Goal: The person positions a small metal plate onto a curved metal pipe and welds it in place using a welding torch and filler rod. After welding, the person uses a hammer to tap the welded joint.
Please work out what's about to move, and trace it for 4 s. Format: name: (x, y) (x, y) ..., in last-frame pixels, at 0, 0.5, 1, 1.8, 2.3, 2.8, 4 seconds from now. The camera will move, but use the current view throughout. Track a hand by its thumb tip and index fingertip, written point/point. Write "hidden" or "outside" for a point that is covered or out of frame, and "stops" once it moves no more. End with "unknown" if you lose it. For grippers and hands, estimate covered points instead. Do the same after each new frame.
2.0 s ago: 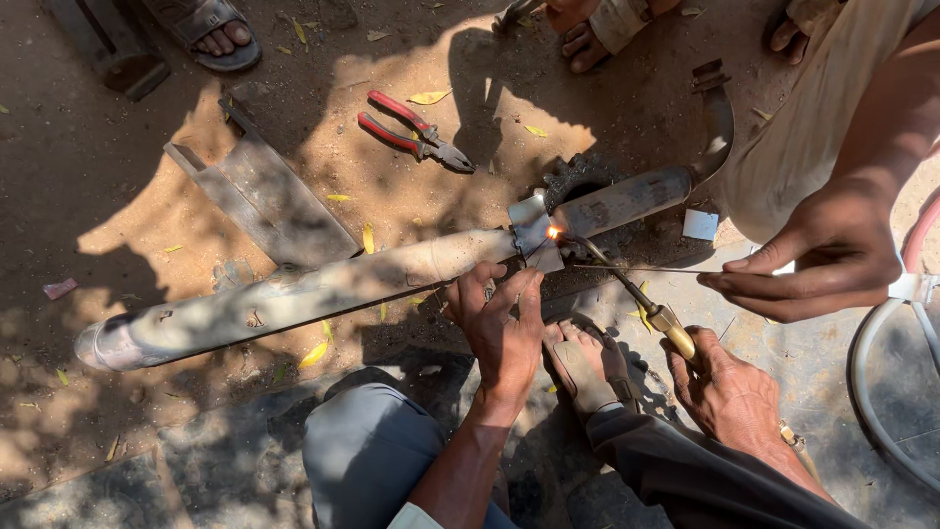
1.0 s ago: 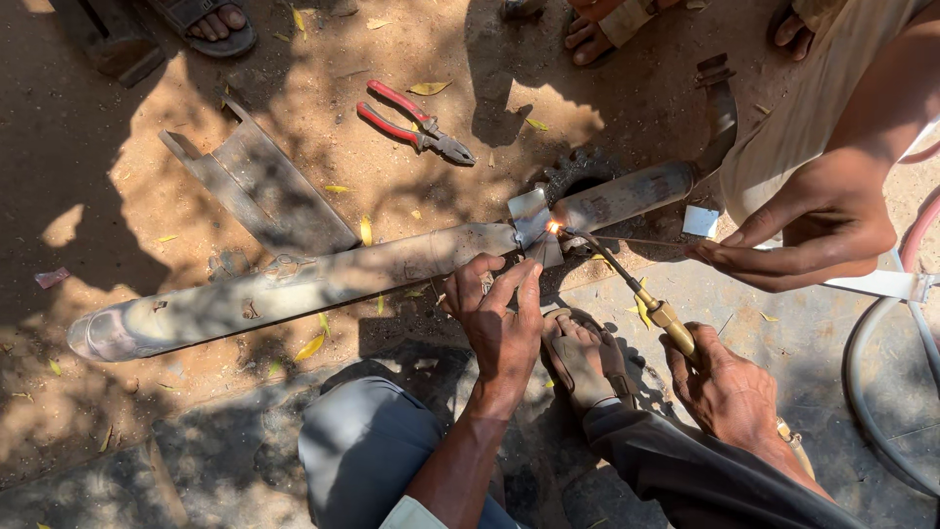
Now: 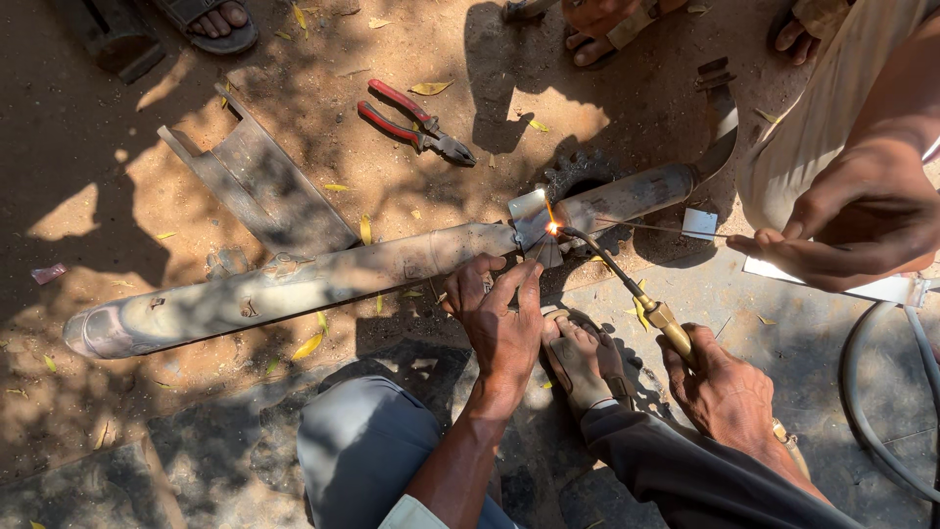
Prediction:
brass welding torch: (660, 314) (656, 314) (656, 310) (657, 311) (656, 311) (684, 308) (678, 338)
long thin filler rod: (687, 232) (687, 232) (687, 232) (687, 232) (687, 232) (687, 232) (466, 305)
short filler rod stub: (523, 253) (520, 253) (519, 248) (519, 246) (518, 246) (516, 249) (497, 320)
left hand: (539, 276)/(533, 267) (541, 278)/(536, 269) (542, 276)/(539, 263) (540, 275)/(537, 263) (539, 276)/(537, 264) (540, 273)/(536, 262) (442, 326)/(431, 311)
right hand: (668, 351)/(676, 337) (667, 353)/(675, 336) (667, 349)/(679, 336) (665, 350)/(673, 332) (664, 351)/(673, 333) (681, 350)/(693, 330) (675, 368)/(690, 361)

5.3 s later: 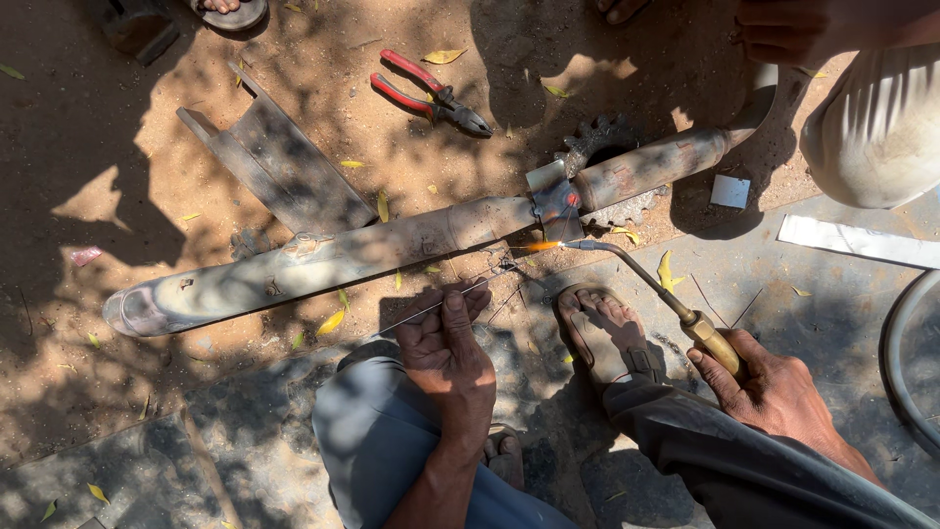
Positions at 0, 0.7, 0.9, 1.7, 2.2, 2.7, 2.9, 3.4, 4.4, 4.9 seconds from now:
brass welding torch: (696, 325) (698, 295) (697, 295) (684, 291) stops
long thin filler rod: (455, 298) (464, 290) (465, 289) (465, 282) (456, 247) stops
left hand: (453, 303)/(438, 291) (454, 302)/(441, 291) (454, 303)/(442, 293) (483, 279)/(486, 268) (477, 243)/(473, 234) (468, 245)/(460, 236) (467, 244)/(460, 233) stops
right hand: (690, 356)/(708, 355) (706, 340)/(713, 321) (702, 338)/(711, 320) (691, 333)/(707, 316) (699, 334)/(729, 342) (700, 337)/(709, 311) stops

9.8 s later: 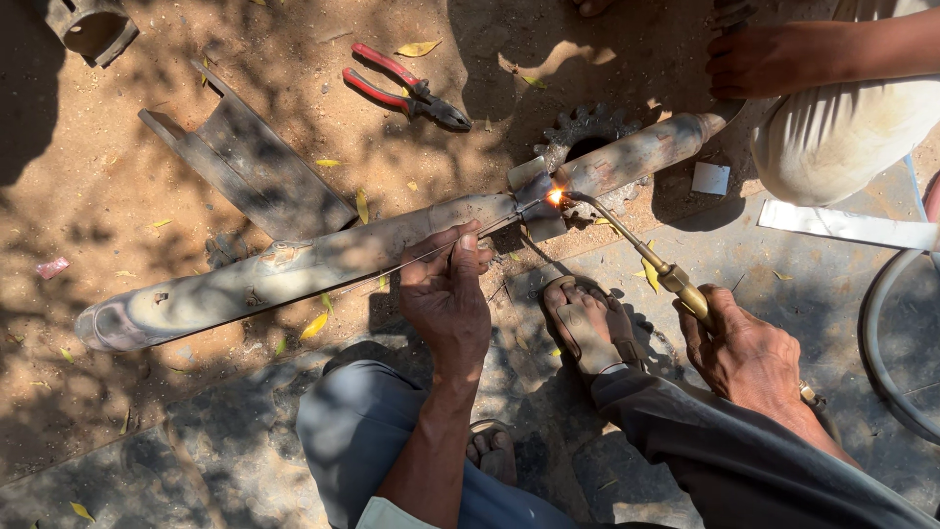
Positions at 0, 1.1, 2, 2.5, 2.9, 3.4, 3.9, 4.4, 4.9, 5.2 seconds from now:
curved metal exhaust pipe: (416, 235) (416, 235) (416, 235) (416, 235) (416, 235) (416, 235) (410, 239) (411, 227) (402, 212) (393, 215)
brass welding torch: (673, 278) (676, 276) (673, 281) (679, 285) (731, 308) (780, 368) (759, 390) (731, 379) stops
small metal plate: (536, 198) (536, 198) (536, 198) (536, 198) (536, 198) (536, 198) (536, 198) (546, 174) (534, 151) (525, 150)
steel hammer: hidden hidden hidden hidden hidden outside outside outside outside (755, 37)
left hand: (466, 244)/(458, 232) (472, 242)/(464, 233) (473, 243)/(466, 236) (472, 242)/(461, 231) (438, 342)/(444, 334) (427, 282)/(422, 266) (392, 259)/(397, 227) (406, 238)/(406, 222) (397, 249)/(398, 219) (414, 247)/(395, 206)
right hand: (684, 319)/(697, 300) (685, 317)/(696, 298) (683, 322)/(696, 305) (687, 324)/(701, 303) (727, 345)/(762, 298) (750, 385)/(762, 386) (757, 364)/(795, 360) (686, 18)/outside outside (606, 14)/outside

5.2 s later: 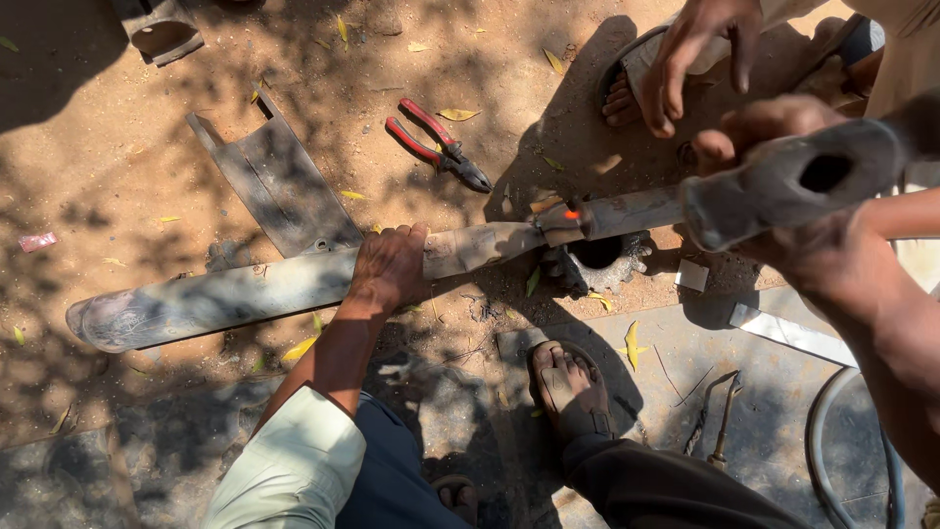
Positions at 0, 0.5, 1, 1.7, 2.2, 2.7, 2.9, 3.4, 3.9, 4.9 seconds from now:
curved metal exhaust pipe: (429, 257) (428, 250) (437, 277) (438, 267) (439, 266) (439, 262) (429, 271) (456, 319) (447, 320) (442, 287)
small metal plate: (558, 222) (565, 215) (573, 243) (573, 228) (572, 234) (572, 228) (553, 226) (577, 280) (569, 277) (555, 253)
steel hammer: (786, 184) (674, 243) (628, 281) (619, 258) (641, 252) (673, 271) (780, 297) (782, 320) (635, 318) (655, 289)
left hand: (424, 287)/(414, 244) (422, 277)/(417, 246) (424, 290)/(426, 262) (429, 278)/(431, 251) (424, 292)/(426, 268) (425, 289)/(422, 262) (405, 308)/(400, 280) (427, 359)/(427, 330) (429, 358)/(419, 329) (431, 327)/(424, 295)
right hand: (712, 148)/(735, 139) (679, 313)/(682, 266) (670, 338)/(654, 289) (664, 320)/(652, 266) (665, 321)/(667, 274) (681, 322)/(698, 289) (760, 350)/(804, 319) (763, 397)/(808, 347) (698, 402)/(699, 347) (670, 363)/(674, 319)

